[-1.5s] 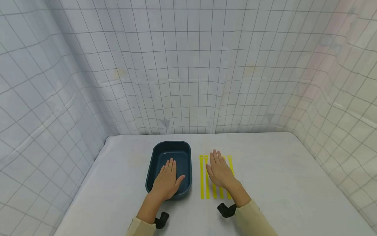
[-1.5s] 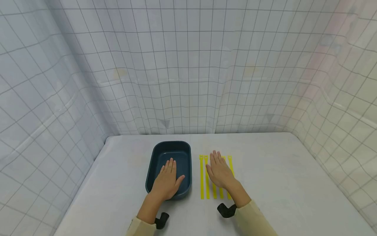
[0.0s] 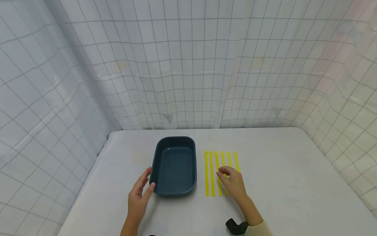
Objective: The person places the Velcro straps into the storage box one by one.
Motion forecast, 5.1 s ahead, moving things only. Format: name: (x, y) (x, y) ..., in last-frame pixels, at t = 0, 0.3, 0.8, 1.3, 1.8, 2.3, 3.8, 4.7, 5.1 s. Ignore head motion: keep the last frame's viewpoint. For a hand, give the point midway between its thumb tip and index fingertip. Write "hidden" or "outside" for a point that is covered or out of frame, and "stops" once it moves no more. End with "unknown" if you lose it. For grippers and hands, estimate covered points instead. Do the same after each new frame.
left hand: (146, 175) (143, 177) (148, 182) (152, 185) stops
right hand: (211, 172) (209, 173) (207, 175) (207, 175) (207, 176) (207, 172) (197, 158) (196, 154) (199, 152)

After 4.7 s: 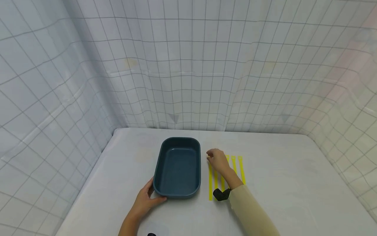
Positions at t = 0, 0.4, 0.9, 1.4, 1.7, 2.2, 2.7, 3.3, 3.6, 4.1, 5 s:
right hand: (201, 156) (203, 154) (205, 153) (204, 153) (204, 154) (204, 155) (204, 155) (207, 153) (208, 151) (211, 153) (211, 153)

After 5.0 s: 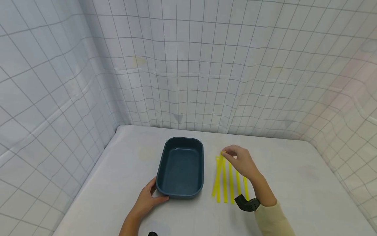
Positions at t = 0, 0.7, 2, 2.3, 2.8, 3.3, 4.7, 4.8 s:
yellow Velcro strap: (217, 174) (216, 162) (191, 155) (187, 157) (180, 162) (174, 168) (170, 168) (169, 168)
right hand: (216, 154) (214, 144) (191, 133) (187, 136) (180, 142) (174, 148) (172, 147) (171, 147)

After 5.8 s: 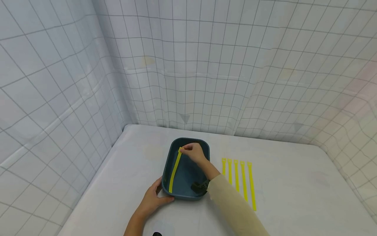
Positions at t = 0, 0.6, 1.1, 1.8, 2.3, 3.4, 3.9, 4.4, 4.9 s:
right hand: (175, 150) (173, 151) (175, 153) (173, 153) (173, 153) (177, 143) (190, 143) (205, 141) (213, 147)

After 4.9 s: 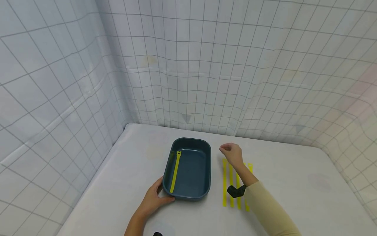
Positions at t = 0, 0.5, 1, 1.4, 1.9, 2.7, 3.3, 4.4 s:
right hand: (214, 148) (218, 152) (220, 155) (220, 156) (221, 157) (219, 159) (219, 161) (219, 156)

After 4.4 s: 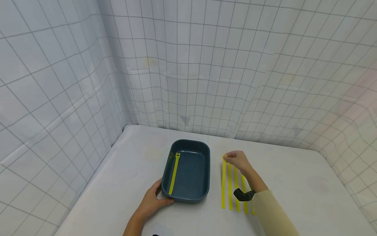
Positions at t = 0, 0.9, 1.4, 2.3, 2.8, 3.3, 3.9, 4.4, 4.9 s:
yellow Velcro strap: (224, 182) (225, 182) (226, 181) (227, 182) (229, 179) (231, 172) (226, 152) (212, 155) (202, 162)
right hand: (218, 157) (221, 156) (222, 156) (224, 156) (228, 154) (231, 149) (227, 130) (213, 131) (202, 139)

